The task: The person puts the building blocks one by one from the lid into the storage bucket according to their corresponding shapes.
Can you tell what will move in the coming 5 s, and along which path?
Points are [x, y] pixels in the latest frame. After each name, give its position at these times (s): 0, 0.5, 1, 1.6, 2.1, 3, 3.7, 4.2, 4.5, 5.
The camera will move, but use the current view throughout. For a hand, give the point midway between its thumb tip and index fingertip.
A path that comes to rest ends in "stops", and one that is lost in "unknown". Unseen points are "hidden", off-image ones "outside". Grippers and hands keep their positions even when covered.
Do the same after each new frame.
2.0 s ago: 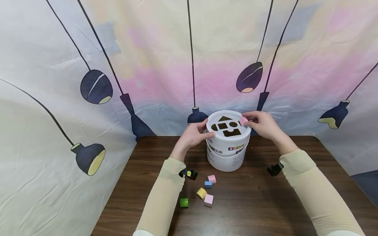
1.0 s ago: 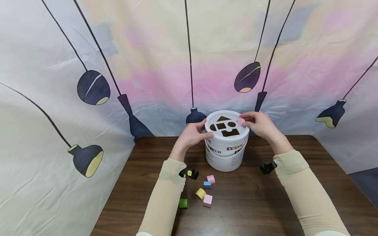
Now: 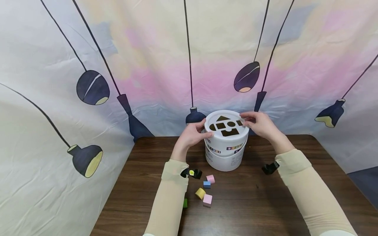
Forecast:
green cylinder block: [185, 203] [185, 203] [185, 203] [185, 203] [185, 203] [184, 204] [184, 204] [184, 204] [184, 202] [190, 186]
left hand: [205, 126] [205, 126] [205, 125] [204, 126] [194, 165] [180, 204] [179, 207] [178, 207] [178, 206] [186, 188]

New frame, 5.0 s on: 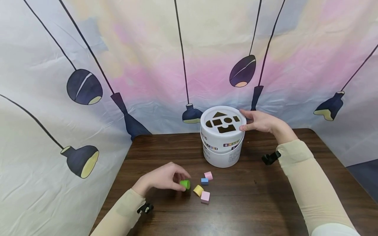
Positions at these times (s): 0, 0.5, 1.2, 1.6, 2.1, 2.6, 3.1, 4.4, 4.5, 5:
green cylinder block: [185, 185] [198, 152] [217, 123] [225, 117] [227, 116] [228, 117] [228, 117] hidden hidden hidden
left hand: [183, 186] [194, 154] [214, 123] [222, 117] stops

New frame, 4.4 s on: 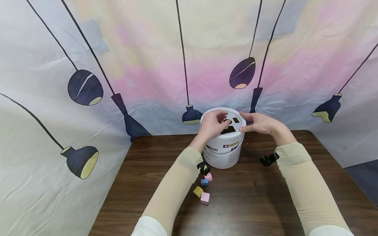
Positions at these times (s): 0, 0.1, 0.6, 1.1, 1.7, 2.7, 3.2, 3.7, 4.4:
left hand: [225, 117] [225, 117] [223, 117] [215, 123] [207, 148] [203, 199] stops

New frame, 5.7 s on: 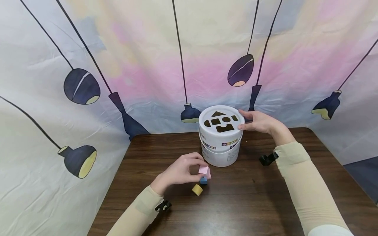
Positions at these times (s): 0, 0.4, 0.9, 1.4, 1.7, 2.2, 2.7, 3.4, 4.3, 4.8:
pink cube block: [204, 170] [204, 165] [207, 150] [211, 137] [212, 126] [212, 119] [214, 118] [214, 121] hidden hidden
left hand: [201, 173] [200, 166] [204, 152] [208, 137] [209, 125] [209, 119] [212, 117] [212, 119] stops

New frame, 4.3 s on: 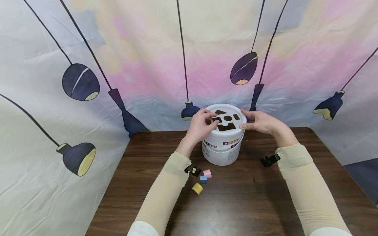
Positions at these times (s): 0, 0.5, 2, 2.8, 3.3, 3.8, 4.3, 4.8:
left hand: [213, 119] [213, 121] [195, 170] [194, 189] [195, 191] [196, 190] [194, 191] [193, 192]

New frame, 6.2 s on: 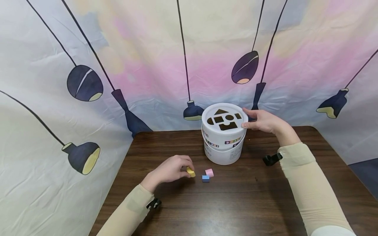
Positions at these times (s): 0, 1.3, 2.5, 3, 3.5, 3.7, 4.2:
yellow half-round block: [191, 172] [206, 123] [212, 121] hidden hidden hidden hidden
left hand: [188, 175] [202, 126] [206, 119] stops

